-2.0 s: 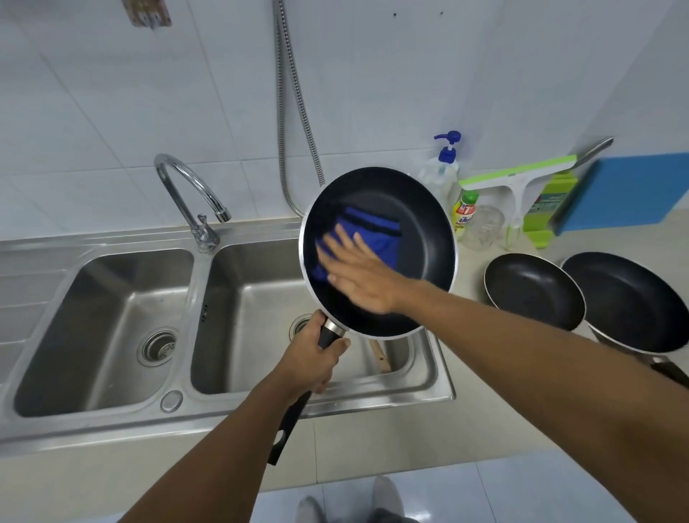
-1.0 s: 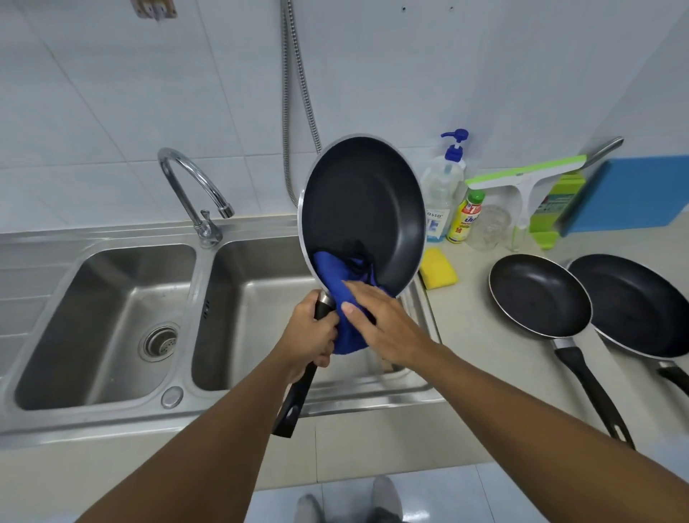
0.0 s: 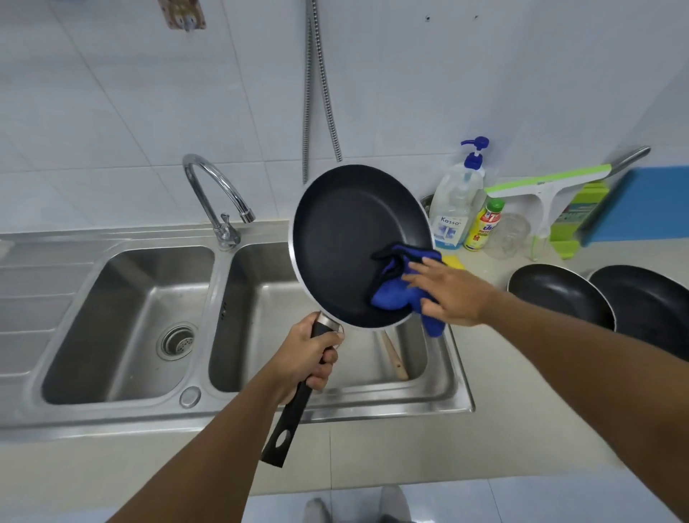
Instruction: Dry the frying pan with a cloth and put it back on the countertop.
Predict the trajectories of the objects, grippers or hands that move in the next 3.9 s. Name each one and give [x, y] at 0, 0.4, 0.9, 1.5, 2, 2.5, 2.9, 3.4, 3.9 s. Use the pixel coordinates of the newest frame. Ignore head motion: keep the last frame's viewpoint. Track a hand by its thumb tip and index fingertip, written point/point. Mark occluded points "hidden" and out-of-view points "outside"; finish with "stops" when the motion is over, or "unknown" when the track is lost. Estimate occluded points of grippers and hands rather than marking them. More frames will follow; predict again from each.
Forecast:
black frying pan with silver rim: [361, 246] [362, 244] [350, 244] [376, 238] [390, 246] [396, 263] [404, 269] [457, 300] outside
blue cloth: [407, 285] [410, 243] [390, 273] [330, 252] [374, 253] [452, 287] [504, 361] [485, 363] [485, 363]
left hand: [343, 335]/[338, 333] [348, 337]/[344, 329] [340, 338]/[335, 327] [360, 333]/[352, 323] [369, 337]/[367, 319] [373, 341]/[368, 333] [388, 342]/[379, 340] [436, 377]/[428, 378] [623, 406]/[611, 420]
right hand: [420, 300]/[407, 277] [396, 262]/[396, 229] [392, 286]/[379, 266] [334, 269]/[320, 239] [375, 285]/[340, 276] [484, 304]/[455, 283] [459, 379]/[465, 339] [509, 300]/[497, 287] outside

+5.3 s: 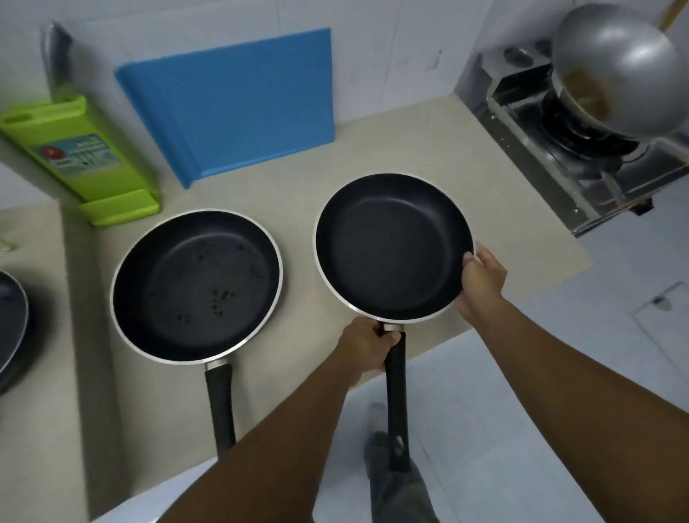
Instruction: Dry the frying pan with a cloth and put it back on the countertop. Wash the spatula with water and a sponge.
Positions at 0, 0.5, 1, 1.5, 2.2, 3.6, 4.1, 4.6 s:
black frying pan with silver rim: [394, 248] [412, 226] [406, 219] [413, 220] [362, 273] hidden hidden hidden
left hand: [395, 334]/[393, 340] [430, 302]/[428, 310] [426, 293]/[426, 298] [418, 292]/[413, 304] [4, 385]/[26, 366] outside outside outside
right hand: [461, 260]/[462, 241] [463, 227]/[454, 208] [453, 217]/[441, 203] [461, 199]/[455, 182] [114, 331]/[91, 309] outside outside outside

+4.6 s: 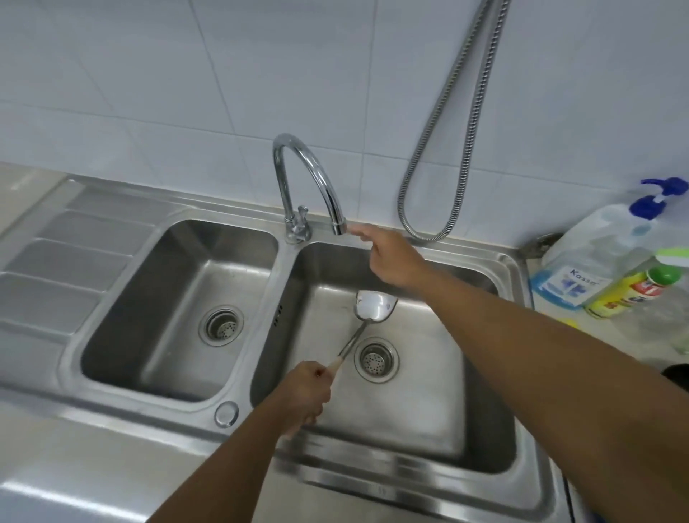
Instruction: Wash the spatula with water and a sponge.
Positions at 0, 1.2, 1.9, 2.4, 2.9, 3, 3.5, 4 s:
metal spatula with wooden handle: [344, 352] [328, 347] [348, 327] [351, 327] [359, 333] [354, 333] [355, 321] [346, 309]
yellow sponge: [568, 322] [568, 322] [568, 322] [457, 314] [395, 289] [377, 295] [389, 256] [369, 261]
left hand: [328, 371]/[331, 387] [321, 361]/[325, 376] [343, 336]/[344, 346] [346, 330]/[352, 345] [353, 343]/[356, 359] [352, 338]/[355, 353] [346, 332]/[345, 350] [334, 315]/[346, 332]
right hand: [381, 253]/[351, 233] [315, 243]/[292, 229] [511, 324]/[532, 300] [451, 320]/[457, 296] [396, 294]/[394, 294] [378, 299]/[375, 303] [400, 267]/[395, 265] [375, 270]/[368, 263]

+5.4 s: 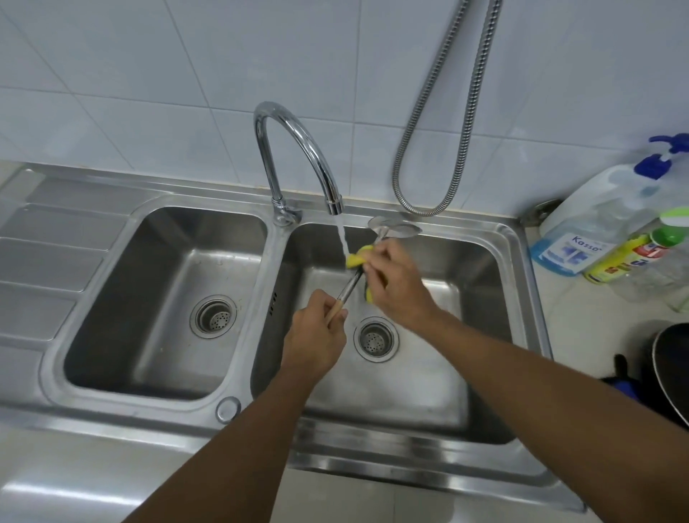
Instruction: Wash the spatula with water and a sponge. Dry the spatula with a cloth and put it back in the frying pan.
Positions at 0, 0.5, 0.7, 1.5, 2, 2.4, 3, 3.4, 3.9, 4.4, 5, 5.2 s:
metal spatula with wooden handle: [342, 299] [348, 289] [348, 288] [358, 306] [344, 310] [339, 318] [322, 316] [323, 309] [316, 317] [321, 322] [352, 316] [375, 322]
yellow sponge: [361, 262] [375, 254] [370, 264] [572, 315] stops
left hand: [341, 308]/[335, 312] [342, 294]/[348, 311] [338, 296]/[347, 316] [352, 304]/[363, 327] [333, 316]/[339, 343] [331, 321]/[337, 350] [311, 320]/[317, 356] [313, 313]/[306, 351] [306, 322]/[313, 353] [308, 331]/[319, 358] [352, 328]/[352, 342] [365, 333]/[371, 348]
right hand: [368, 267]/[362, 263] [381, 254]/[376, 241] [375, 265]/[368, 253] [453, 277]/[449, 272] [355, 267]/[357, 265] [358, 272]/[371, 271] [362, 270]/[353, 260] [365, 241]/[351, 228] [357, 249]/[340, 245] [277, 212]/[288, 215] [415, 271]/[400, 246] [445, 333]/[415, 318]

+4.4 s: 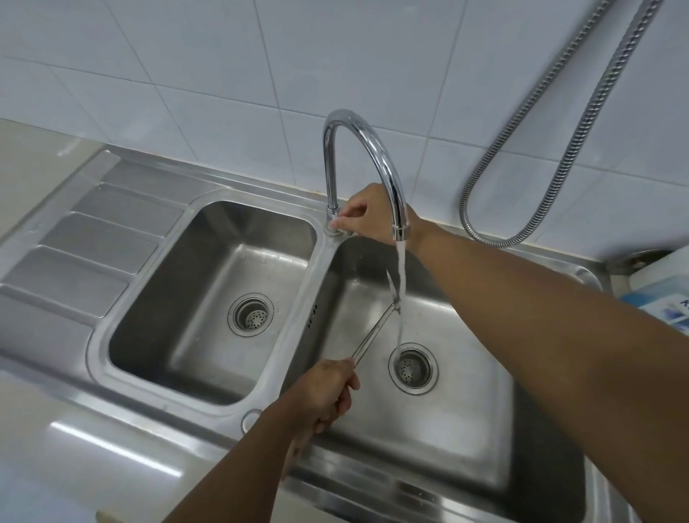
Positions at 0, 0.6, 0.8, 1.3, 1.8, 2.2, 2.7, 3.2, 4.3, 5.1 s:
blue cloth: outside outside outside outside outside [515, 420] [511, 386] [529, 365] [581, 289] [613, 359]
metal spatula with wooden handle: [361, 348] [396, 348] [420, 360] [476, 398] [491, 403] [461, 390] [465, 367] [470, 352] [480, 363] [461, 360]
left hand: [347, 356]/[354, 388] [394, 362]/[391, 376] [409, 371]/[412, 387] [472, 409]/[468, 421] [482, 418]/[485, 431] [458, 396]/[462, 419] [458, 368]/[466, 393] [464, 355]/[462, 380] [467, 369]/[460, 383] [447, 369]/[447, 387]
right hand: [332, 224]/[342, 228] [474, 309]/[460, 278] [499, 385]/[466, 361] [633, 517]/outside [617, 433]/[626, 416] [494, 378]/[470, 347] [490, 326]/[470, 318] [501, 317]/[490, 301] [539, 291]/[530, 277] [627, 299]/[624, 284]

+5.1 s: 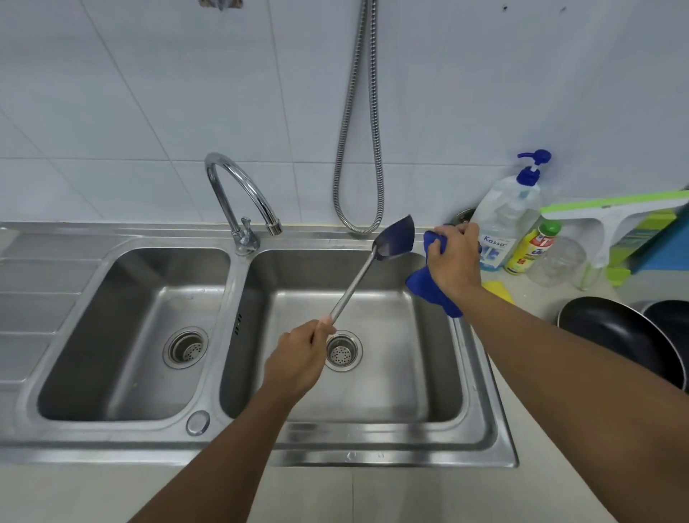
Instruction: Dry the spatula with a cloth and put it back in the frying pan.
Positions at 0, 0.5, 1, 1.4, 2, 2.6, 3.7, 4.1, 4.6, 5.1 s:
blue cloth: [433, 278] [399, 275] [422, 269] [374, 283] [392, 267] [525, 365] [541, 377] [541, 377] [541, 377] hidden
metal spatula with wooden handle: [339, 307] [337, 320] [340, 305] [350, 303] [360, 307] [436, 328] [683, 332] outside outside outside
left hand: [328, 314]/[337, 332] [330, 327]/[325, 343] [332, 309]/[326, 322] [347, 303]/[343, 312] [349, 309]/[357, 332] [433, 335]/[441, 353] [616, 263]/[631, 249] outside outside outside
right hand: [438, 240]/[438, 232] [383, 255]/[373, 242] [410, 236]/[401, 220] [375, 280]/[363, 262] [399, 274]/[387, 253] [518, 381]/[520, 365] outside outside outside outside

